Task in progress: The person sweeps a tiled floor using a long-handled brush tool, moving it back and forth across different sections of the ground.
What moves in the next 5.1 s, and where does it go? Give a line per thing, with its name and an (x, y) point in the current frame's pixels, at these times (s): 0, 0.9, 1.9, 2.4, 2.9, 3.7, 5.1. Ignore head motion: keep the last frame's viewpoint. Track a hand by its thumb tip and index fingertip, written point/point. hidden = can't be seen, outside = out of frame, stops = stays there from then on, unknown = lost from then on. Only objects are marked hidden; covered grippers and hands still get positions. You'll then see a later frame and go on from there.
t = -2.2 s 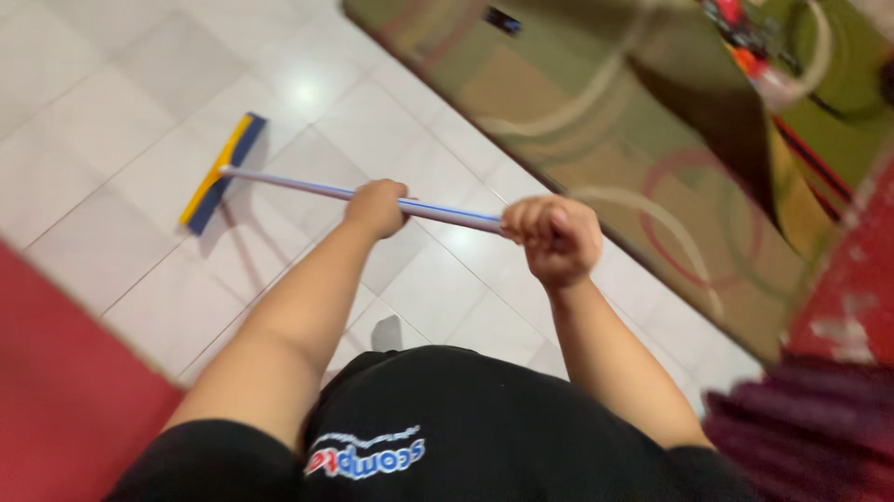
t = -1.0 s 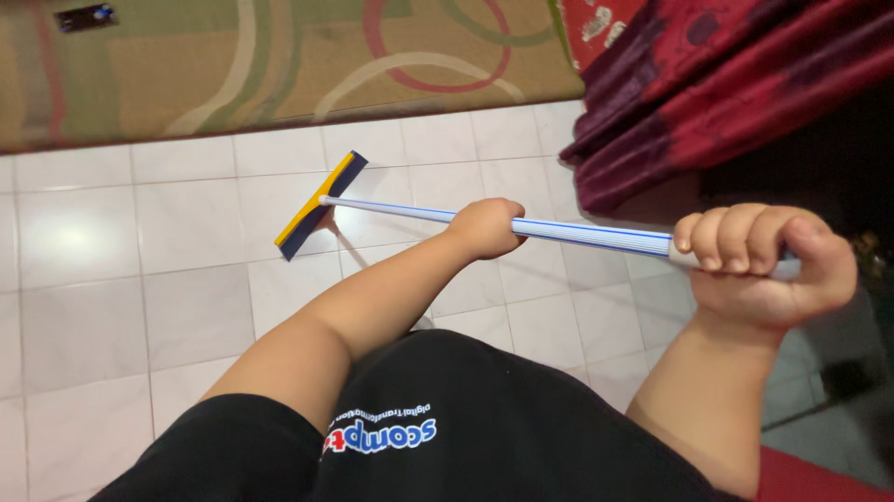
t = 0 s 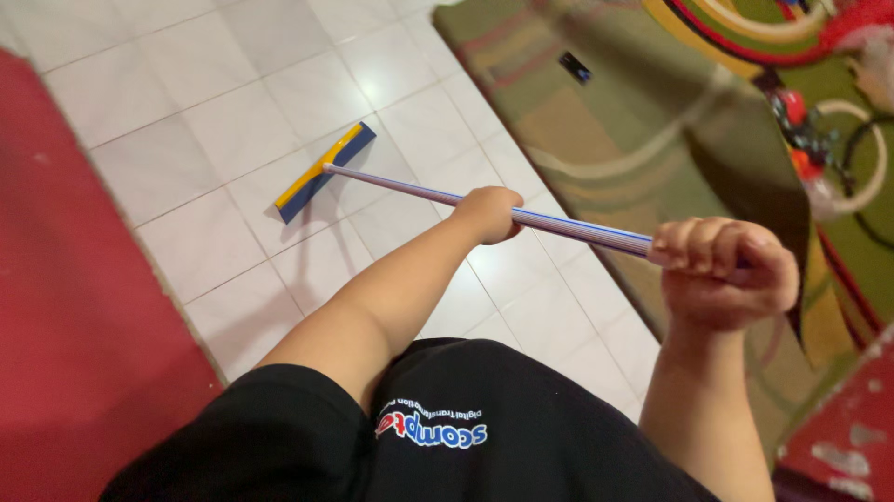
long-handled floor squeegee with yellow and blue head: (443, 198) (448, 221) (678, 364) (569, 273) (448, 204) (394, 176) (525, 273)
left hand: (517, 227)/(511, 221) (524, 253)/(511, 249) (707, 446)/(698, 436) (617, 330)/(607, 326) (507, 245)/(502, 243) (460, 212)/(452, 210) (607, 336)/(588, 329)
right hand: (761, 247)/(721, 283) (773, 268)/(738, 309) outside outside/(854, 493) (719, 290)/(684, 322) (658, 216)/(634, 256) outside

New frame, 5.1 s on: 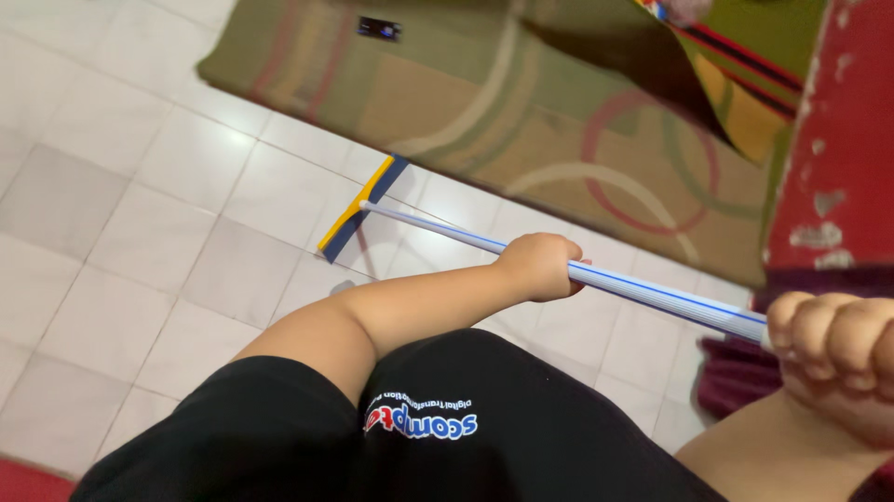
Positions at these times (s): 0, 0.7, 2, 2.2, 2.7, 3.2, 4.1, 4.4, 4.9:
long-handled floor squeegee with yellow and blue head: (485, 244) (326, 198) (573, 230) (612, 252) (549, 252) (429, 222) (353, 213) (402, 208) (562, 248)
left hand: (584, 277)/(564, 277) (421, 203)/(409, 207) (611, 278)/(600, 273) (647, 310)/(635, 304) (611, 294)/(600, 292) (511, 237)/(502, 235) (434, 220)/(426, 224) (466, 230)/(455, 230) (600, 287)/(590, 285)
right hand: outside/(874, 396) (584, 201)/(570, 241) outside/(887, 373) outside outside/(876, 389) (764, 215)/(727, 258) (621, 159)/(609, 208) (673, 176)/(650, 221) outside/(856, 339)

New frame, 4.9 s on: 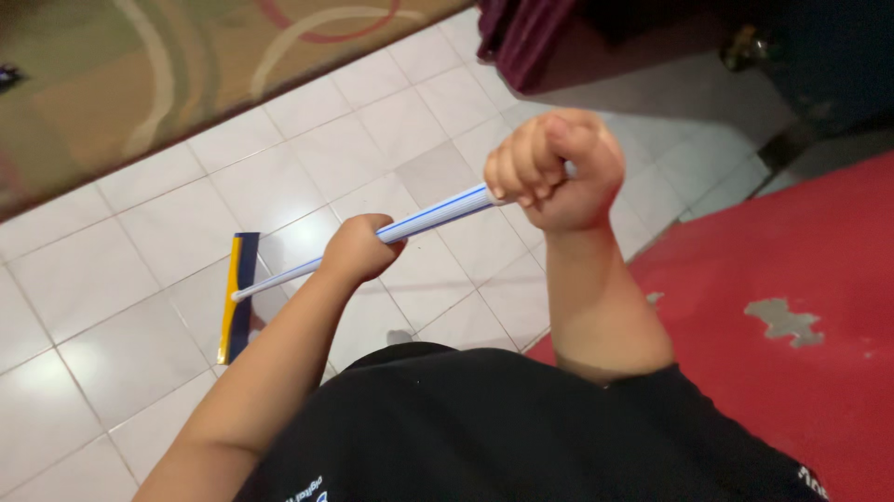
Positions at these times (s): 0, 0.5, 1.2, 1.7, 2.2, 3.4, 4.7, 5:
long-handled floor squeegee with yellow and blue head: (311, 266) (341, 257) (118, 371) outside (134, 344) (243, 276) (165, 368) (290, 281)
left hand: (401, 239)/(395, 243) (428, 243)/(419, 245) (256, 291)/(246, 300) (137, 359)/(127, 368) (267, 289)/(254, 295) (352, 255)/(344, 256) (295, 301)/(283, 305) (400, 261)/(392, 258)
right hand: (562, 119)/(564, 177) (621, 153)/(614, 204) (328, 192)/(357, 234) (103, 261)/(162, 292) (349, 190)/(374, 225) (492, 189)/(499, 230) (428, 192)/(448, 233) (629, 204)/(616, 250)

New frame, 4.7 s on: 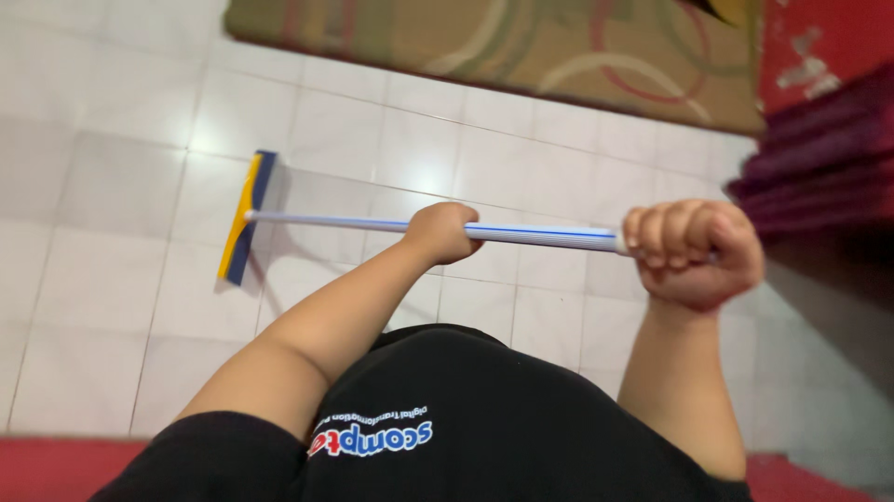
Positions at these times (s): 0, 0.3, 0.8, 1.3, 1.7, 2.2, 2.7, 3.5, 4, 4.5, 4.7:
long-handled floor squeegee with yellow and blue head: (395, 226) (500, 223) (429, 213) (253, 218) (185, 251) (246, 217) (397, 234) (293, 225) (214, 271) (343, 257) (333, 253)
left hand: (480, 240)/(468, 238) (582, 264)/(573, 258) (521, 235)/(511, 232) (365, 208)/(355, 207) (306, 235)/(299, 232) (357, 224)/(348, 223) (495, 266)/(485, 261) (403, 226)/(395, 225) (329, 243)/(321, 245) (453, 258)/(444, 256) (443, 253)/(437, 250)
right hand: (726, 223)/(702, 266) outside/(841, 380) (820, 242)/(766, 286) (515, 150)/(511, 200) (400, 178)/(411, 215) (492, 219)/(490, 254) (781, 334)/(729, 367) (591, 188)/(572, 240) (427, 169)/(438, 211) (704, 211)/(675, 264) (688, 214)/(652, 259)

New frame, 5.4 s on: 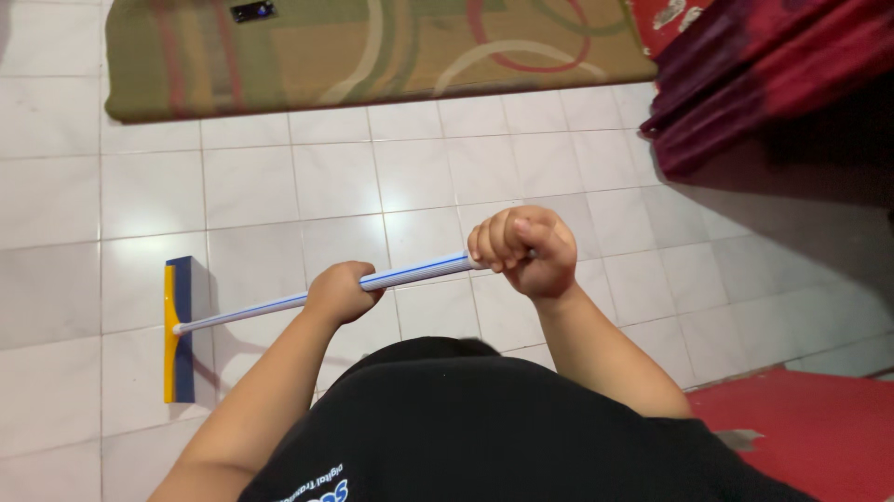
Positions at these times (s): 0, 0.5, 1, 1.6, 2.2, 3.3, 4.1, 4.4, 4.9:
long-handled floor squeegee with yellow and blue head: (296, 301) (422, 249) (503, 228) (502, 230) (494, 229) (571, 216) (547, 176) (555, 149) (585, 131)
left hand: (381, 288)/(371, 291) (489, 263)/(476, 262) (545, 248)/(532, 244) (541, 248)/(530, 246) (530, 251)/(519, 247) (572, 284)/(574, 270) (531, 241)/(532, 226) (536, 221)/(538, 200) (555, 204)/(565, 185)
right hand: (523, 225)/(531, 258) (709, 267)/(697, 275) (725, 279)/(728, 290) (728, 260)/(733, 298) (713, 282)/(726, 279) (590, 318)/(605, 307) (518, 244)/(538, 231) (532, 214)/(547, 203) (557, 175)/(574, 166)

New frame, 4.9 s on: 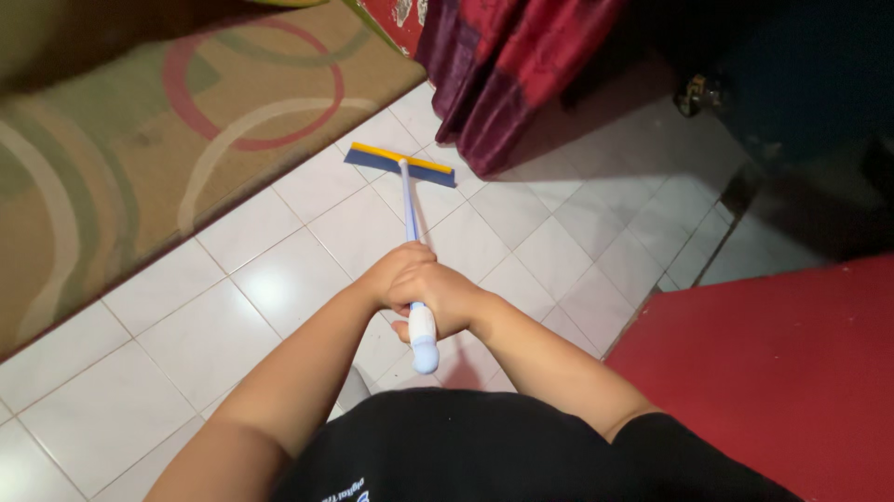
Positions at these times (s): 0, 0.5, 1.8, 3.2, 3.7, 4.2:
long-handled floor squeegee with yellow and blue head: (412, 231) (402, 207) (287, 281) (359, 230) (295, 260) (361, 226)
left hand: (424, 308)/(426, 279) (421, 275)/(410, 264) (170, 349)/(179, 361) (276, 282)/(277, 289) (107, 335)/(114, 338) (291, 295)/(285, 282)
right hand: (394, 332)/(408, 314) (405, 297)/(394, 256) (306, 288)/(307, 275) (369, 251)/(370, 217) (316, 299)/(294, 254) (374, 248)/(370, 207)

